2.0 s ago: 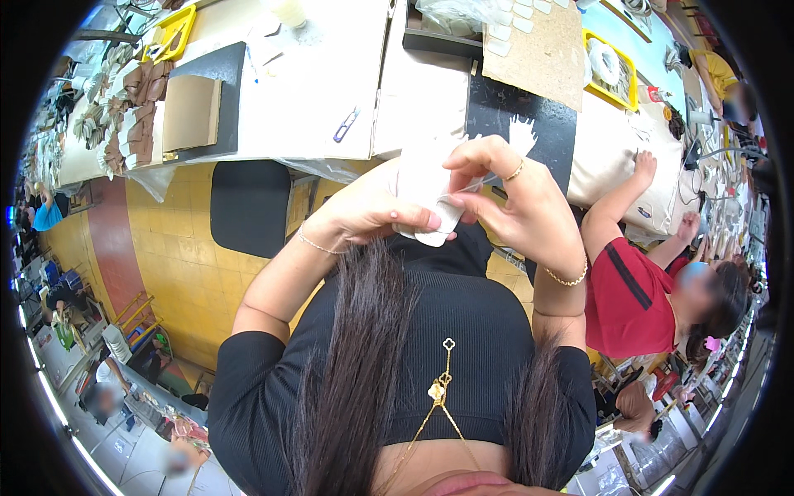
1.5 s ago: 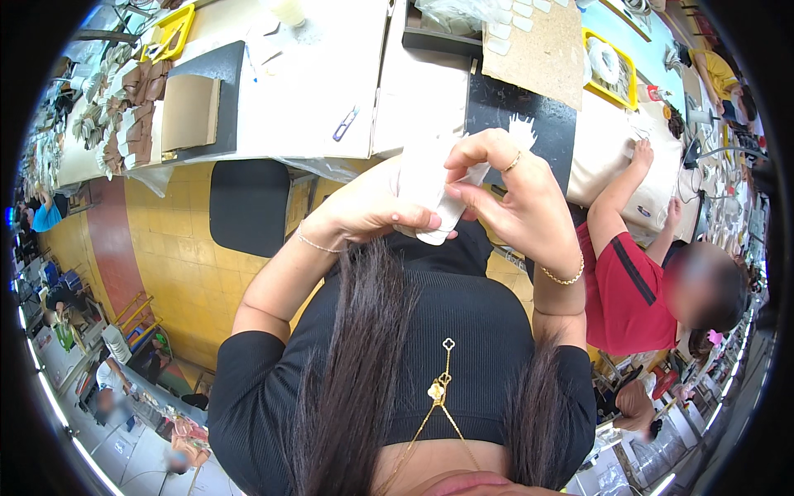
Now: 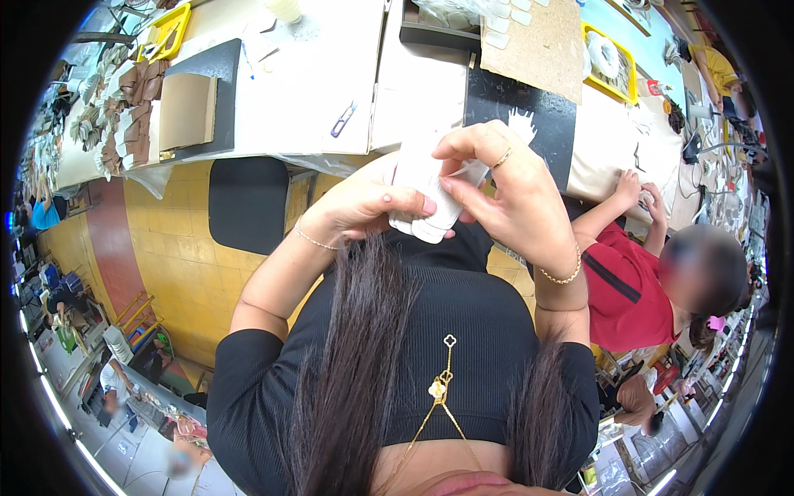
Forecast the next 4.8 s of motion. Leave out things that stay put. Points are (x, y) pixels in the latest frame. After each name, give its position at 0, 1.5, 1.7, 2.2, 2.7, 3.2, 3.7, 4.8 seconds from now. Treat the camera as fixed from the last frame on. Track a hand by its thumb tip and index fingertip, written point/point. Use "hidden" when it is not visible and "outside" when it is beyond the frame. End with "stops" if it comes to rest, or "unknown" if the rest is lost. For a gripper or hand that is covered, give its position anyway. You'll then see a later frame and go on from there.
stack of white leather cutouts: (427, 186) (439, 190) (441, 190) (440, 191) (433, 183) (438, 179) (433, 179) (429, 150)
white leather cutout: hidden hidden hidden hidden hidden (478, 159) (548, 133) (578, 151)
left hand: (432, 208)/(450, 169) (452, 192)/(465, 177) (450, 193)/(464, 179) (445, 192)/(461, 175) (429, 185)/(457, 145) (435, 169)/(456, 144) (418, 172)/(457, 151) (431, 135)/(433, 101)
right hand: (455, 181)/(444, 152) (465, 162)/(462, 123) (471, 154)/(471, 112) (463, 144)/(473, 84) (527, 131)/(530, 130) (523, 157)/(529, 155) (569, 141)/(573, 141) (475, 143)/(480, 146)

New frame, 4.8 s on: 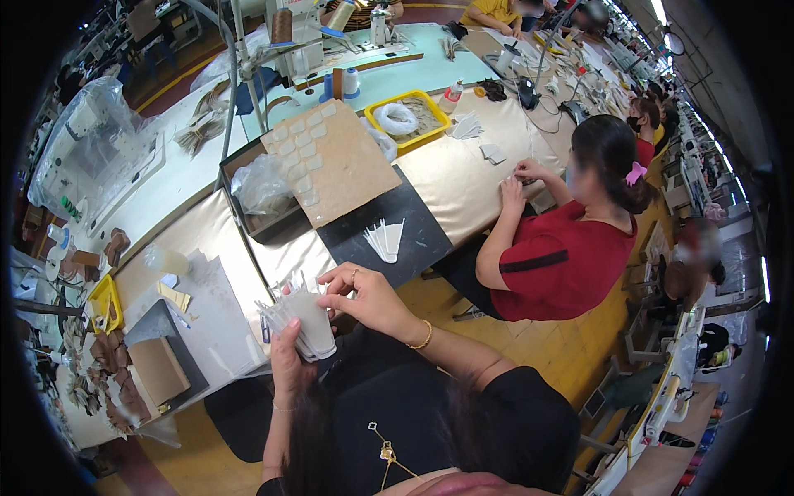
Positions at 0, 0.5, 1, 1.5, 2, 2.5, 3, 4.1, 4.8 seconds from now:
stack of white leather cutouts: (305, 325) (293, 319) (302, 325) (312, 330) (310, 341) (296, 342) (305, 353) stops
white leather cutout: (314, 322) (331, 276) (391, 233) (377, 243) (356, 258) (320, 284) stops
left hand: (294, 318)/(289, 289) (271, 314)/(288, 291) (271, 322)/(302, 291) (290, 323)/(315, 298) (287, 320)/(308, 310) (275, 317)/(293, 309) (300, 369)/(312, 316) (317, 370)/(315, 316) (325, 364)/(318, 315)
right hand: (322, 302)/(330, 298) (350, 265)/(358, 268) (402, 223)/(413, 215) (311, 292)/(301, 279) (302, 316)/(297, 309) (341, 380)/(336, 372) (305, 330)/(309, 321) (315, 340)/(288, 329) (309, 339)/(277, 329)

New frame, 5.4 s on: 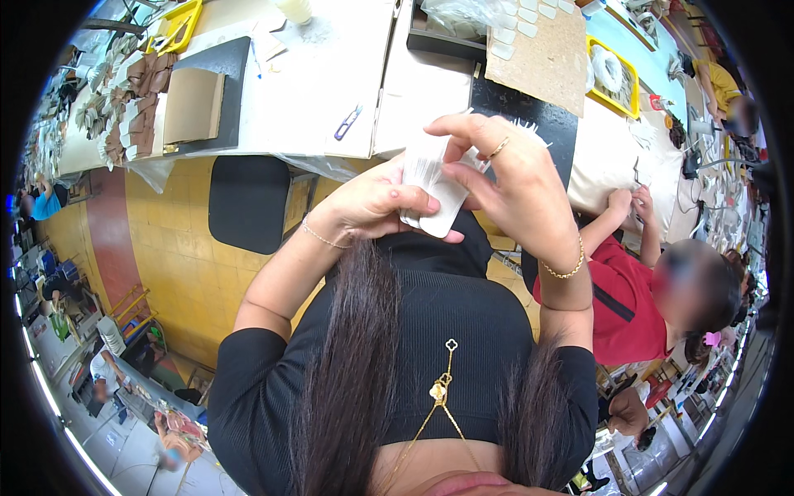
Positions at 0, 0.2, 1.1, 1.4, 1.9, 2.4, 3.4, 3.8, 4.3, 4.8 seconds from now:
stack of white leather cutouts: (434, 184) (437, 187) (439, 195) (439, 189) (439, 174) (433, 164) (439, 159) (438, 156) (439, 164) (453, 169)
white leather cutout: hidden hidden hidden hidden hidden (454, 177) (538, 153) hidden hidden hidden
white leather cutout: hidden hidden hidden hidden hidden hidden hidden (468, 164) (551, 144) hidden
left hand: (437, 205)/(458, 153) (438, 212)/(464, 154) (437, 222)/(467, 163) (431, 222)/(463, 137) (429, 205)/(450, 122) (445, 199)/(445, 112) (427, 171)/(453, 109) (456, 177)/(464, 118) (413, 122)/(464, 109) (426, 122)/(482, 119)
right hand: (454, 168)/(435, 128) (456, 162)/(439, 123) (456, 154)/(445, 112) (521, 122)/(547, 92) (490, 164)/(494, 158) (467, 176)/(485, 155) (553, 149)/(562, 140) (485, 151)/(485, 145) (562, 144)/(562, 141) (505, 135)/(500, 123)

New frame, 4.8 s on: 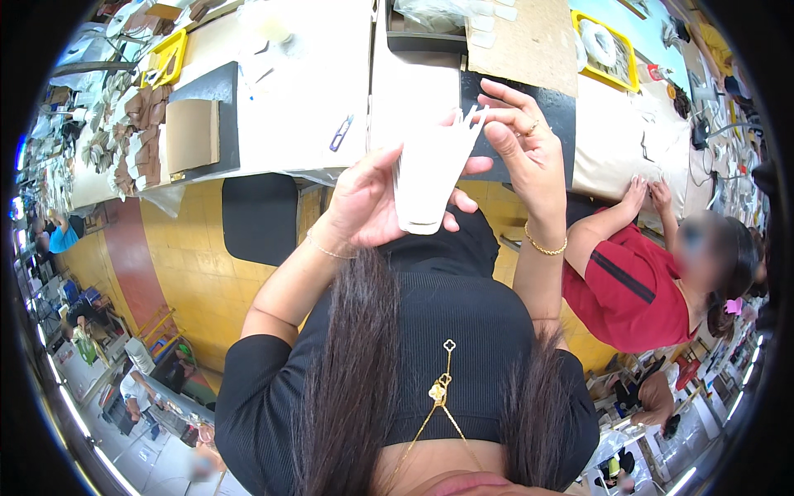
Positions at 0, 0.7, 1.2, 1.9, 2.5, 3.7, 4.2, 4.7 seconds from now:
white leather cutout: hidden (431, 172) (436, 174) (552, 156) hidden hidden hidden hidden
white leather cutout: hidden hidden hidden hidden hidden (451, 176) (442, 192) (541, 143)
left hand: (393, 131)/(456, 117) (392, 135)/(444, 118) (403, 139)/(439, 113) (391, 138)/(425, 106) (406, 141)/(448, 117) (444, 185)/(445, 115) (418, 168)/(433, 112) (408, 183)/(432, 112)
right hand: (482, 130)/(477, 118) (469, 147)/(481, 137) (481, 159)/(485, 152) (580, 148)/(599, 119) (494, 116)/(487, 98) (470, 160)/(483, 121) (479, 180)/(484, 167) (556, 131)/(558, 123)

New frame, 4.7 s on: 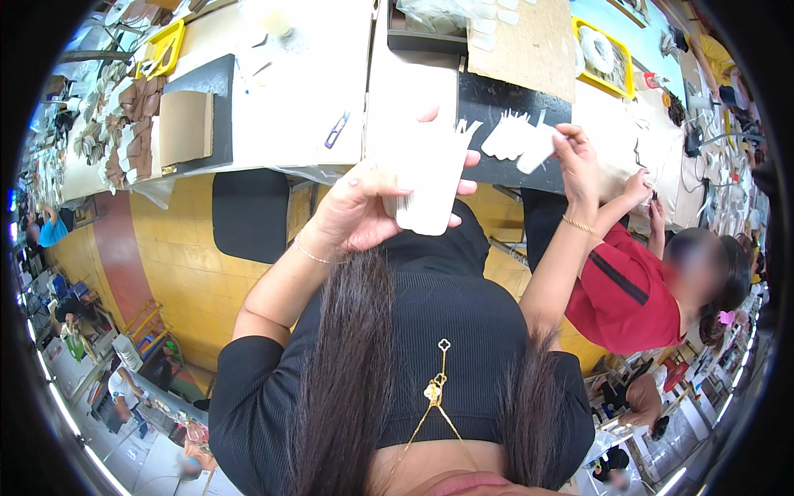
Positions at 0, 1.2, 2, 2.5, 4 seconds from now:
stack of white leather cutouts: (426, 177) (427, 193) (418, 196) (411, 195) (405, 207)
left hand: (412, 181)/(435, 111) (412, 218)/(446, 129) (406, 156)/(440, 149) (398, 151)/(425, 131) (415, 239)/(445, 159)
right hand: (553, 135)/(555, 127) (475, 160)/(485, 142) (436, 156)/(442, 146) (432, 180)/(432, 157) (420, 197)/(391, 166)

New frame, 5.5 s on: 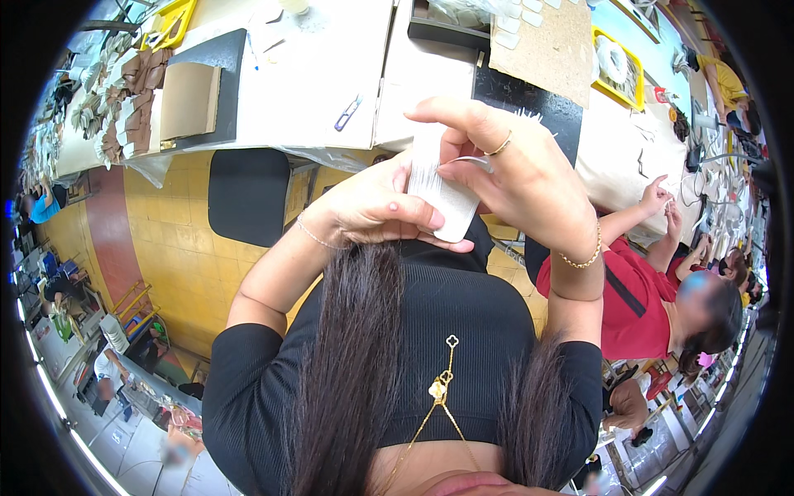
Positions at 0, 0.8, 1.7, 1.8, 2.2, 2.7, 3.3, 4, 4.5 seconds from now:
stack of white leather cutouts: (440, 190) (450, 195) (448, 199) (450, 196) (455, 192) (444, 163) (445, 131) (448, 124) (456, 124)
white leather cutout: hidden hidden hidden hidden hidden hidden hidden (579, 143) (519, 137)
left hand: (443, 221)/(468, 158) (451, 223)/(484, 163) (447, 228)/(480, 164) (450, 228)/(483, 162) (458, 226)/(478, 148) (446, 200)/(458, 148) (455, 172)/(441, 80) (445, 130)/(469, 111) (443, 111)/(478, 104)
right hand: (454, 163)/(417, 110) (463, 147)/(434, 84) (466, 142)/(438, 94) (467, 137)/(458, 70) (470, 127)/(495, 44) (470, 165)/(481, 159) (473, 139)/(490, 141) (586, 148)/(594, 149) (530, 134)/(537, 128)

